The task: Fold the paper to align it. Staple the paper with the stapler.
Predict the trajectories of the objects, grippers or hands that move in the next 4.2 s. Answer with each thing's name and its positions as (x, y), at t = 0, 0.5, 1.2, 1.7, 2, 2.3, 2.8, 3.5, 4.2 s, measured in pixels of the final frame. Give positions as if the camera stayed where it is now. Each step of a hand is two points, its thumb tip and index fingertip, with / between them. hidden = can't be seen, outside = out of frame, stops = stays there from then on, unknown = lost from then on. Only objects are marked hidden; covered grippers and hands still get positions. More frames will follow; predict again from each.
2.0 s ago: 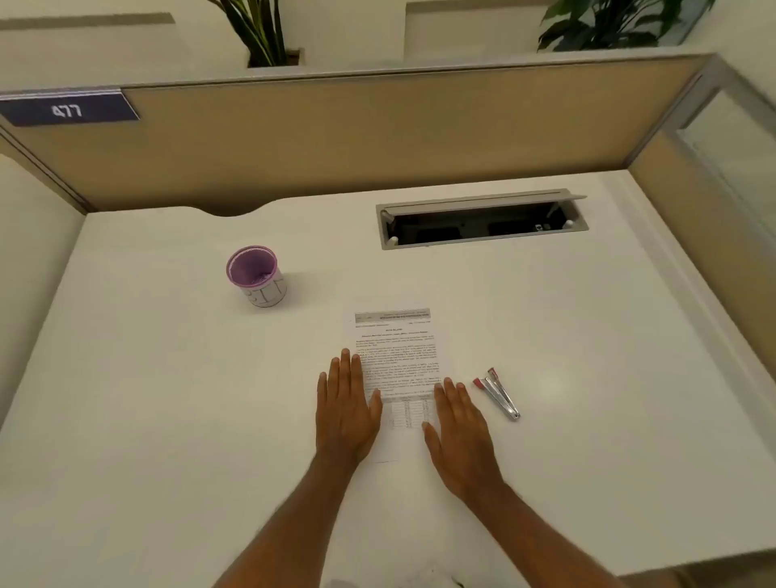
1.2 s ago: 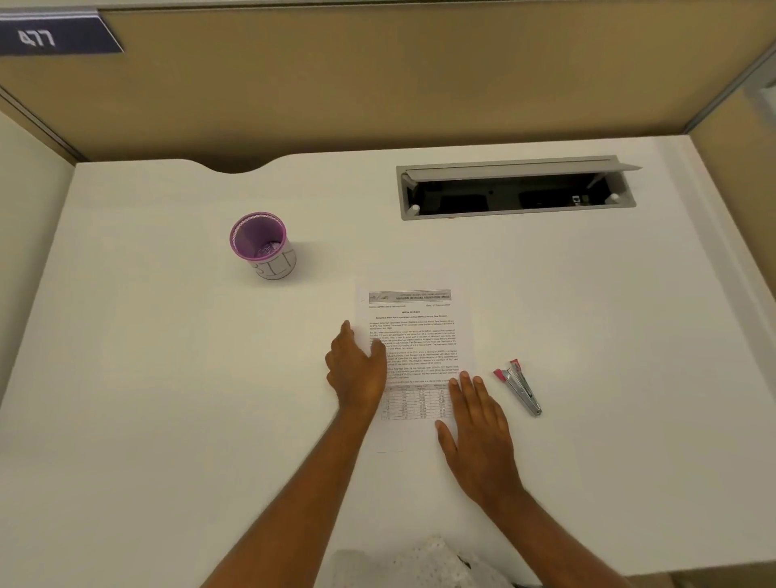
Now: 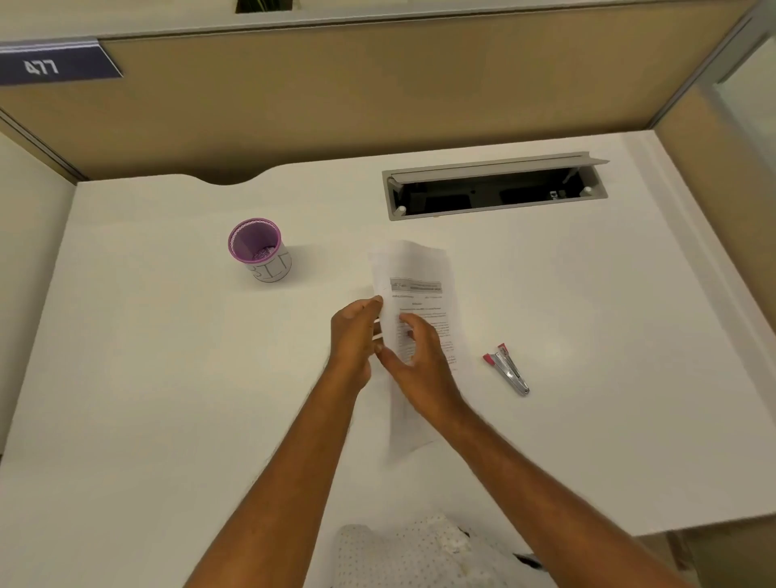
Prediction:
printed paper sheets: (418, 339) (422, 365) (395, 389) (409, 399) (413, 402) (414, 402) (446, 396) (443, 403) (443, 409)
small silver and pink stapler: (508, 370) (508, 370) (508, 370) (508, 370) (503, 362) (509, 356) (444, 341) (437, 359) (431, 359)
left hand: (377, 301)/(389, 306) (387, 291)/(373, 281) (373, 321)/(364, 325) (392, 324)/(382, 326) (392, 324)/(381, 328) (391, 325)/(380, 329) (396, 340)/(393, 344) (401, 341)/(398, 322) (410, 343)/(410, 348)
right hand: (379, 346)/(403, 314) (431, 350)/(422, 329) (430, 350)/(426, 339) (445, 359)/(448, 339) (496, 380)/(513, 356) (508, 370)/(518, 352) (451, 328)/(446, 324) (429, 353)/(432, 347) (422, 356)/(427, 348)

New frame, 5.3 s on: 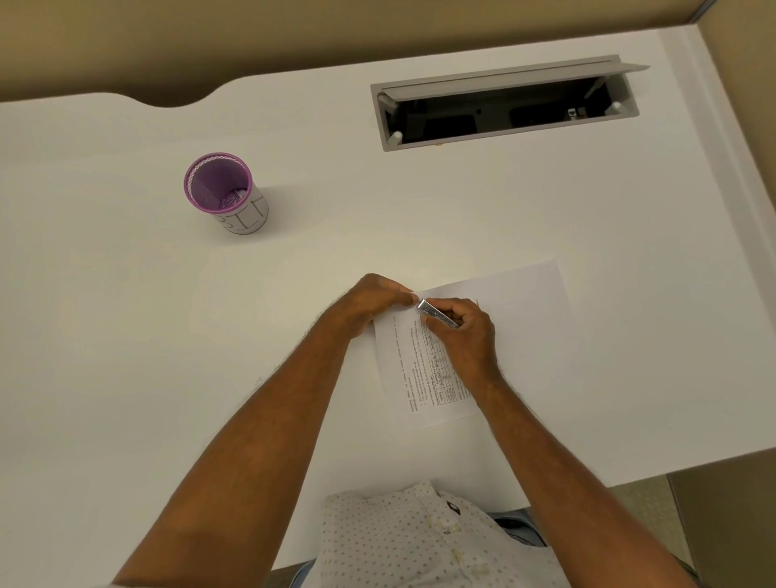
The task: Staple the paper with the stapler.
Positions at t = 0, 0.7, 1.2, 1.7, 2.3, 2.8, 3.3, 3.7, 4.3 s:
printed paper sheets: (500, 339) (489, 344) (501, 338) (497, 338) (499, 340) (507, 341) (506, 340) (463, 363) (470, 346)
small silver and pink stapler: (439, 315) (421, 327) (438, 312) (435, 312) (434, 316) (444, 310) (441, 308) (445, 305) (454, 304)
right hand: (426, 318)/(430, 301) (407, 335)/(409, 320) (430, 316)/(430, 305) (421, 320)/(424, 305) (419, 323)/(426, 306) (432, 313)/(435, 304) (430, 310)/(431, 302) (429, 299)/(433, 297) (449, 280)/(449, 287)

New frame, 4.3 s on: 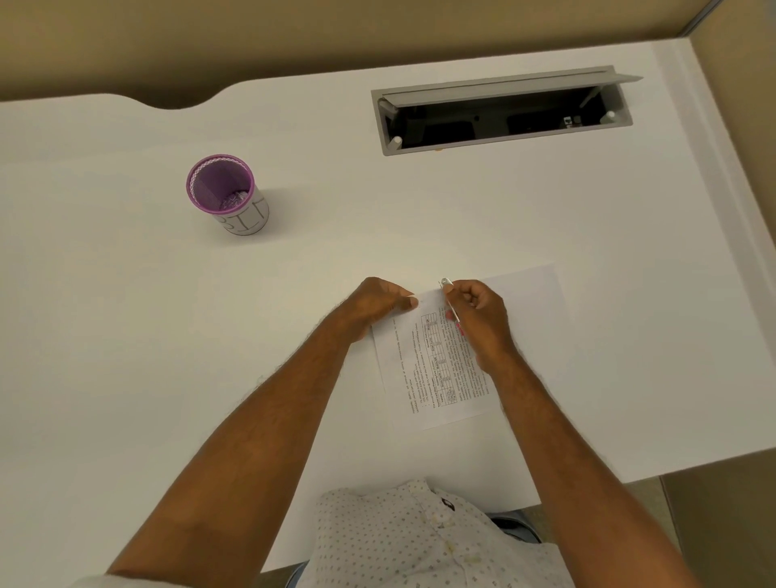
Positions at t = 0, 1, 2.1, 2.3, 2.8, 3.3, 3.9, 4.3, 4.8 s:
printed paper sheets: (467, 348) (473, 352) (433, 340) (425, 340) (480, 337) (479, 342) stops
small silver and pink stapler: (452, 306) (510, 304) (467, 345) (452, 332) (417, 329) (418, 326) (417, 324) stops
left hand: (416, 301)/(411, 311) (462, 272)/(428, 226) (364, 305)/(374, 311) (372, 299)/(381, 305) (393, 304)/(400, 310) stops
right hand: (447, 282)/(447, 289) (498, 295)/(505, 306) (455, 346)/(466, 339) (443, 337)/(448, 330) (412, 335)/(418, 328) (412, 327)/(417, 322) (409, 321)/(416, 319) (412, 313)/(414, 316) (415, 308)/(414, 315)

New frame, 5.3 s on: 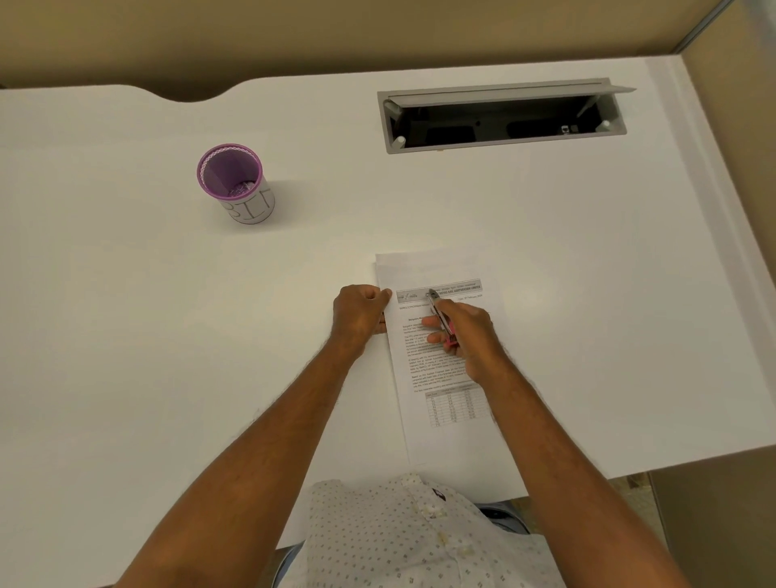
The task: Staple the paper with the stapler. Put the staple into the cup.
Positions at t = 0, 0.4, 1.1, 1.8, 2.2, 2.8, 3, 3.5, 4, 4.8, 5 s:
small silver and pink stapler: (444, 320) (448, 300) (495, 307) (495, 307) (495, 307) (495, 307) hidden hidden hidden (488, 299) (497, 298)
tiny metal staple: hidden hidden hidden hidden (401, 292) (371, 266) (328, 223) (230, 151) hidden hidden hidden
left hand: (387, 292)/(389, 306) (390, 291)/(380, 307) (389, 300)/(369, 277) (387, 314)/(368, 281) (387, 314)/(368, 281) (349, 295)/(333, 268) (295, 252)/(262, 234) (265, 188)/(203, 167) (263, 190)/(199, 168) (421, 348)/(409, 314) (421, 350)/(409, 316)
right hand: (439, 300)/(431, 310) (452, 293)/(449, 301) (442, 296)/(442, 281) (405, 292)/(400, 285) (405, 293)/(403, 290) (371, 262)/(368, 262) (329, 217)/(325, 216) (232, 150)/(235, 145) (257, 153)/(254, 149) (482, 312)/(490, 291) (497, 308)/(504, 288)

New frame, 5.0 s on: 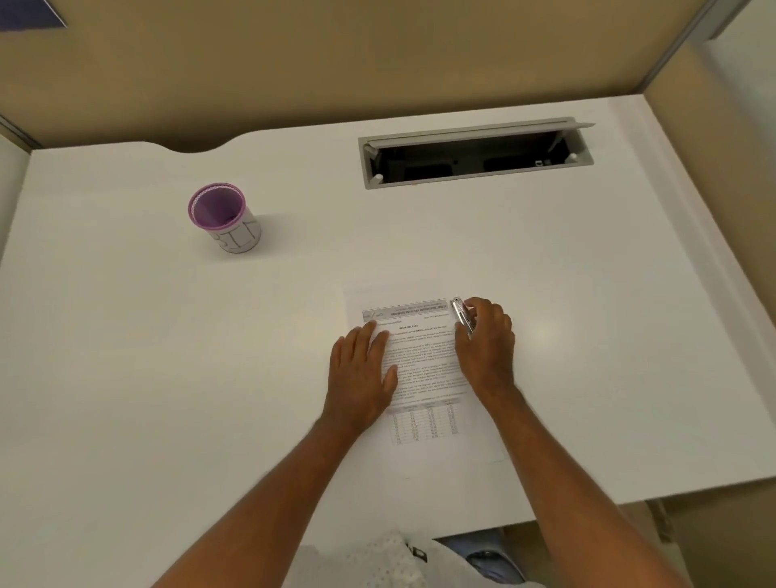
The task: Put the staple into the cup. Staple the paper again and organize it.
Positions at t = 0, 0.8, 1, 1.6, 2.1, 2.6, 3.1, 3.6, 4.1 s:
printed paper sheets: (421, 370) (421, 370) (421, 374) (423, 369) (422, 370) (422, 304) (414, 263) (416, 261) (419, 276)
small silver and pink stapler: (464, 318) (524, 317) (524, 317) (524, 317) (524, 317) hidden hidden hidden hidden
left hand: (392, 370)/(381, 337) (392, 372)/(382, 336) (392, 372)/(382, 336) (392, 371)/(382, 334) (394, 371)/(382, 333) (365, 256)/(367, 248) (355, 226)/(361, 212) (356, 232)/(367, 219) (355, 240)/(371, 235)
right hand: (467, 328)/(473, 308) (439, 297)/(460, 266) (426, 293)/(452, 261) (419, 295)/(445, 270) (447, 331)/(442, 319) (466, 277)/(461, 261) (470, 247)/(484, 226) (472, 244)/(481, 226) (473, 262)/(472, 246)

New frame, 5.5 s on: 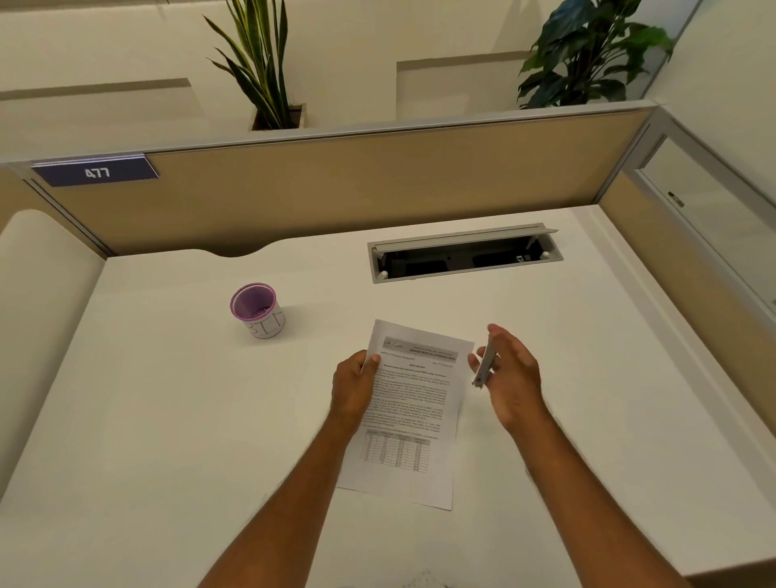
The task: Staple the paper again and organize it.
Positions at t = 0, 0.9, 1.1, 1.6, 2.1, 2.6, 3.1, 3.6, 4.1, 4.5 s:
printed paper sheets: (407, 412) (404, 407) (402, 411) (402, 413) (402, 401) (404, 405) (410, 401) (391, 360) (380, 347) (374, 353)
small silver and pink stapler: (486, 363) (408, 322) (405, 331) (406, 335) (469, 316) (502, 410) (512, 422) stops
left hand: (375, 355)/(384, 367) (382, 350)/(392, 358) (383, 349)/(392, 359) (382, 351)/(390, 362) (367, 350)/(378, 358) (365, 356)/(376, 363) (362, 354)/(374, 354) (343, 356)/(348, 366) (334, 358)/(336, 362) (328, 365)/(328, 368)
right hand: (488, 335)/(487, 331) (395, 335)/(392, 310) (393, 338)/(394, 319) (391, 337)/(394, 330) (455, 317)/(462, 308) (490, 418)/(509, 407) (448, 385)/(459, 372) (434, 381)/(444, 363) (423, 368)/(424, 340) (412, 374)/(417, 352)

